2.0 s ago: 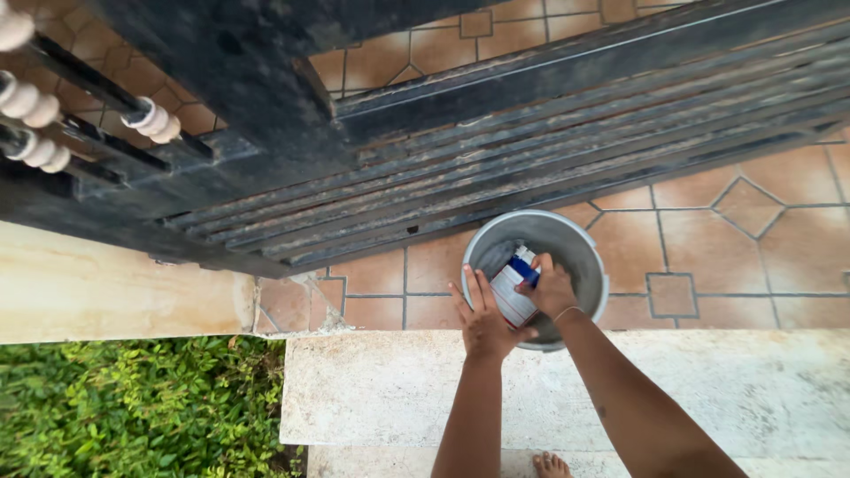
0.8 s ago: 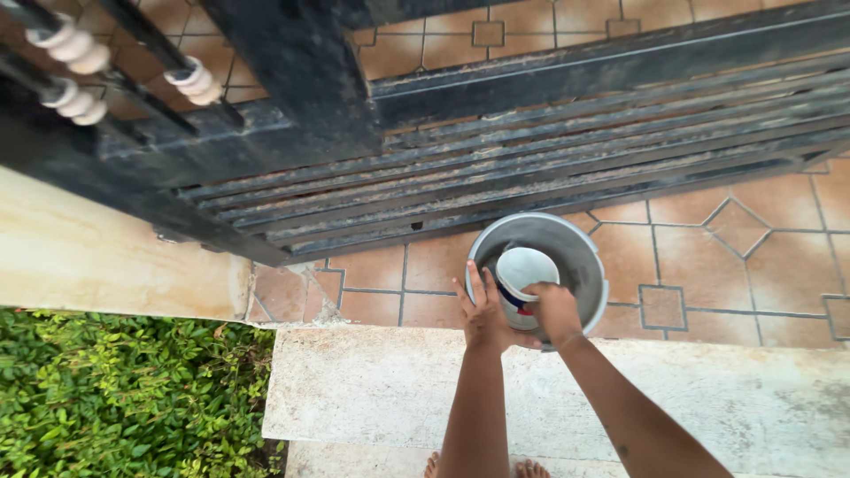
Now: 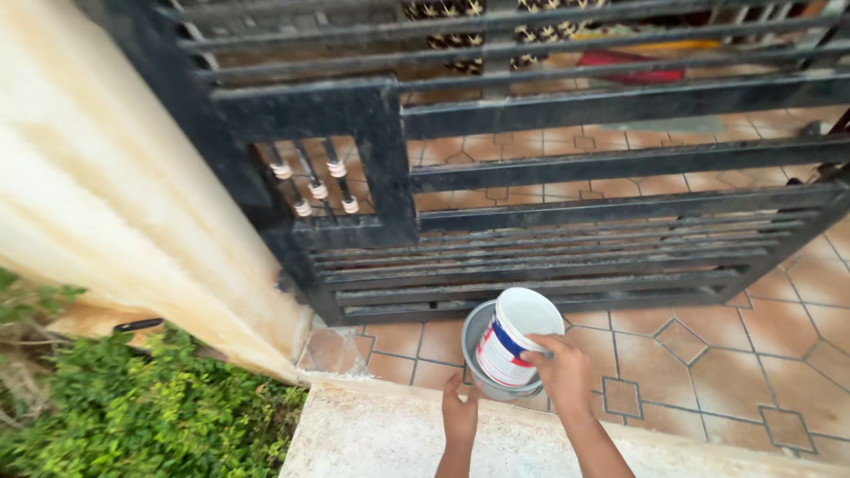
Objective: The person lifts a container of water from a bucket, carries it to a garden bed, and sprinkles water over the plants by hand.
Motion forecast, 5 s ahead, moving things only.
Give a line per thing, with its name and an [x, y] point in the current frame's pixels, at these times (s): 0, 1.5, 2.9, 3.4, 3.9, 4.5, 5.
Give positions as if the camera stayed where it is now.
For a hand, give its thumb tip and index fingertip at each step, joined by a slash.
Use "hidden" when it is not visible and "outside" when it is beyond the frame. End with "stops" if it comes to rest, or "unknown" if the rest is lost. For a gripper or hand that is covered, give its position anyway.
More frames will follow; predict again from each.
small white plastic tub with blue and red label: [518, 337] outside outside outside outside outside outside
left hand: [479, 382]/[458, 372] outside outside outside outside outside outside
right hand: [523, 356]/[531, 336] outside outside outside outside outside outside

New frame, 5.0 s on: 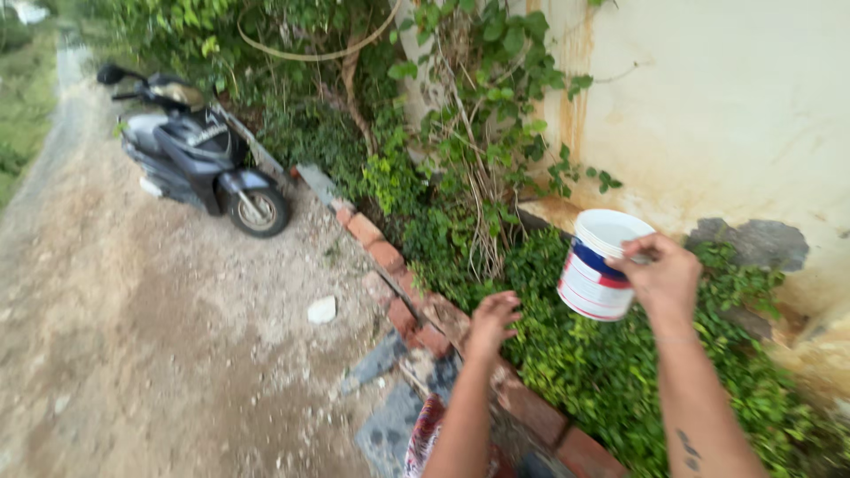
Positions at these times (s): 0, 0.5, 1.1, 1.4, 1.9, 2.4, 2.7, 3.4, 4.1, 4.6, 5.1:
small white plastic tub with blue and red label: [604, 266] [614, 238] [614, 347] [607, 368] [596, 385] [575, 398] [572, 411] [572, 425] [572, 434] [565, 428] [566, 429]
left hand: [511, 298]/[512, 294] [526, 253]/[533, 253] [548, 352]/[550, 355] [565, 377]/[567, 379] [597, 362]/[600, 355] [574, 372]/[576, 355] [563, 397]/[569, 376] [570, 401]/[576, 390] [565, 409]/[573, 400] [559, 404]/[568, 394] [557, 406]/[565, 396]
right hand: [612, 260]/[626, 252] [627, 237]/[641, 249] [619, 359]/[622, 361] [612, 382]/[615, 384] [601, 398]/[604, 401] [578, 404]/[586, 403] [575, 425]/[581, 421] [574, 423]/[569, 419] [619, 390]/[615, 390] [553, 418]/[554, 419] [616, 395]/[622, 388]

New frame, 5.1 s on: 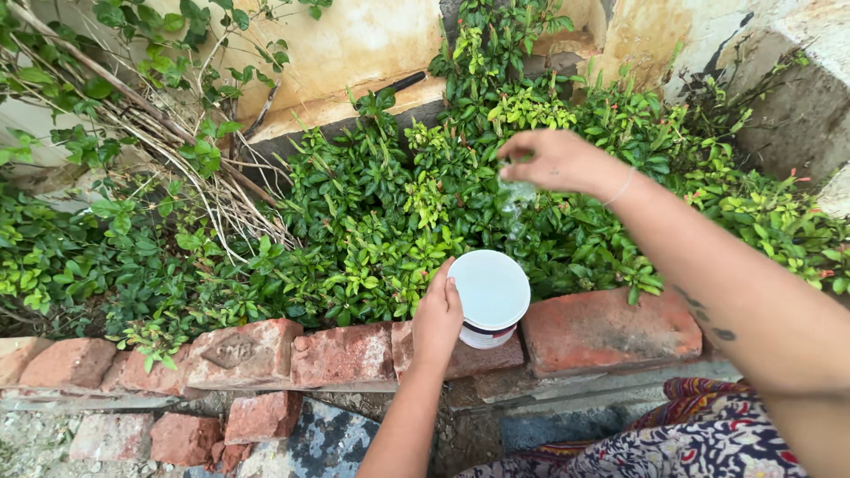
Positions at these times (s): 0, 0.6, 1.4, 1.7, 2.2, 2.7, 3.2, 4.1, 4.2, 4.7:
small white plastic tub with blue and red label: [487, 299] [490, 297] [490, 295] [490, 295] [495, 295] [485, 291] [531, 259] [594, 276] stops
left hand: [450, 280]/[450, 259] [462, 274]/[442, 252] [452, 271]/[454, 254] [453, 277]/[453, 252] [457, 279]/[457, 249] [450, 277]/[446, 248] [483, 252]/[482, 223] [587, 288]/[581, 281] [594, 293]/[591, 291] [515, 178]/[527, 181]
right hand: [499, 177]/[498, 167] [481, 309]/[480, 303] [485, 254]/[481, 246] [488, 307]/[473, 292] [484, 207]/[484, 222] [523, 310]/[481, 293] [579, 274]/[566, 263] [646, 297]/[638, 291] [643, 297]/[636, 291] [648, 305]/[628, 294]

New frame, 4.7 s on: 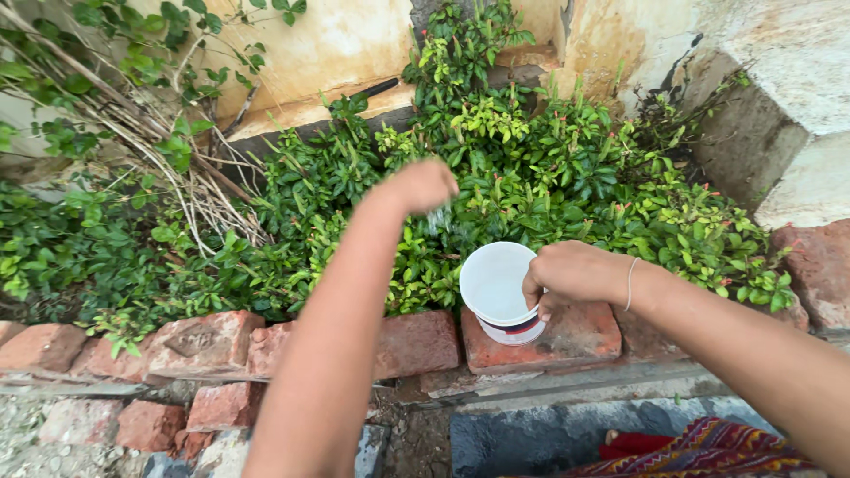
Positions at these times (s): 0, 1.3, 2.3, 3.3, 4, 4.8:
small white plastic tub with blue and red label: [505, 292] [410, 300] [422, 301] [422, 296] [417, 291] [421, 285]
left hand: [441, 191]/[456, 194] [371, 286]/[372, 277] [388, 276]/[385, 268] [391, 268]/[388, 265] [389, 268]/[384, 257] [390, 256]/[388, 251]
right hand: [549, 320]/[533, 307] [432, 297]/[420, 302] [461, 169]/[473, 188] [469, 174]/[456, 188] [401, 304]/[402, 302] [425, 271]/[423, 276]

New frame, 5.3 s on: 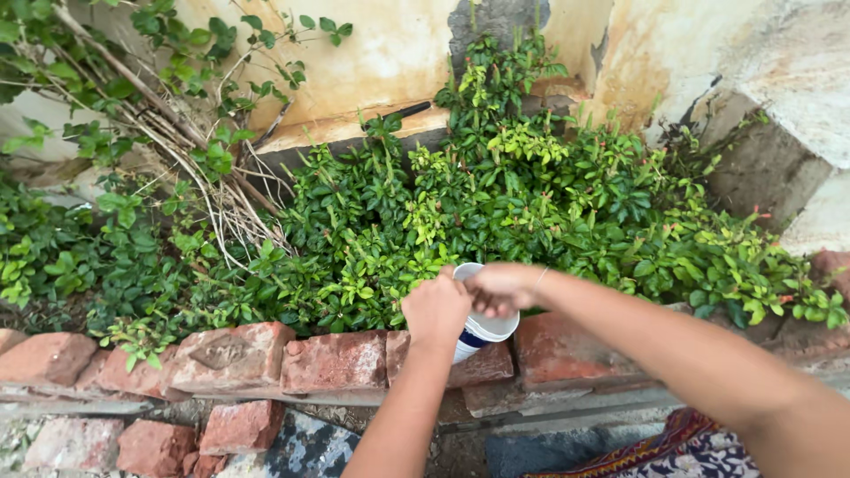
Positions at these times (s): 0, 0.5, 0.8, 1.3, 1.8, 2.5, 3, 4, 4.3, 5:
left hand: [452, 281]/[450, 281] [447, 275]/[444, 278] [446, 281]/[441, 279] [430, 281]/[429, 280] [462, 288]/[455, 278] [439, 283]/[436, 274] [454, 289]/[448, 284] stops
right hand: [464, 290]/[470, 303] [494, 223]/[478, 230] [467, 317]/[461, 314] [487, 225]/[489, 237] [481, 323]/[484, 320] [497, 206]/[493, 199] [466, 319]/[463, 316] [476, 295]/[472, 301] [459, 325]/[458, 322] [492, 227]/[487, 236]

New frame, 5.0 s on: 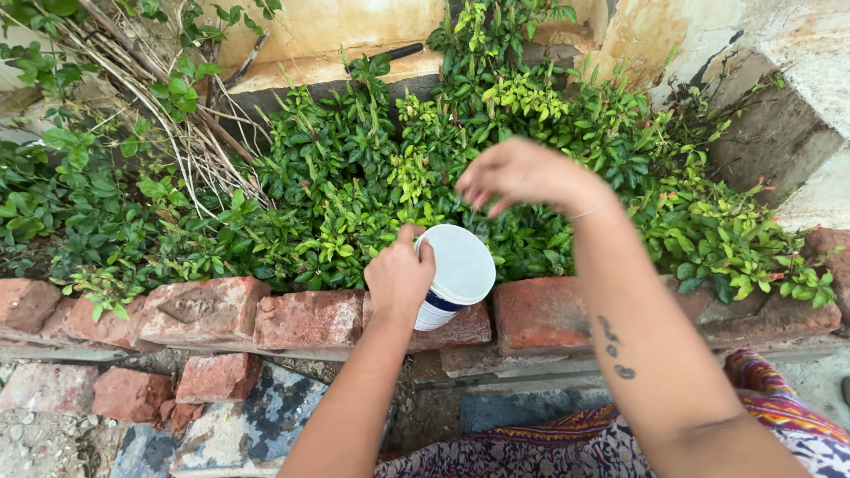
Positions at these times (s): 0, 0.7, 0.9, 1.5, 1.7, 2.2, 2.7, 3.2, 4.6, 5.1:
right hand: [470, 180]/[464, 189] [442, 257]/[452, 270] [485, 155]/[481, 158] [432, 286]/[431, 283] [419, 285]/[417, 284] [494, 147]/[484, 140] [437, 279]/[432, 282] [439, 250]/[447, 263] [479, 188]/[466, 184] [432, 267]/[426, 266]

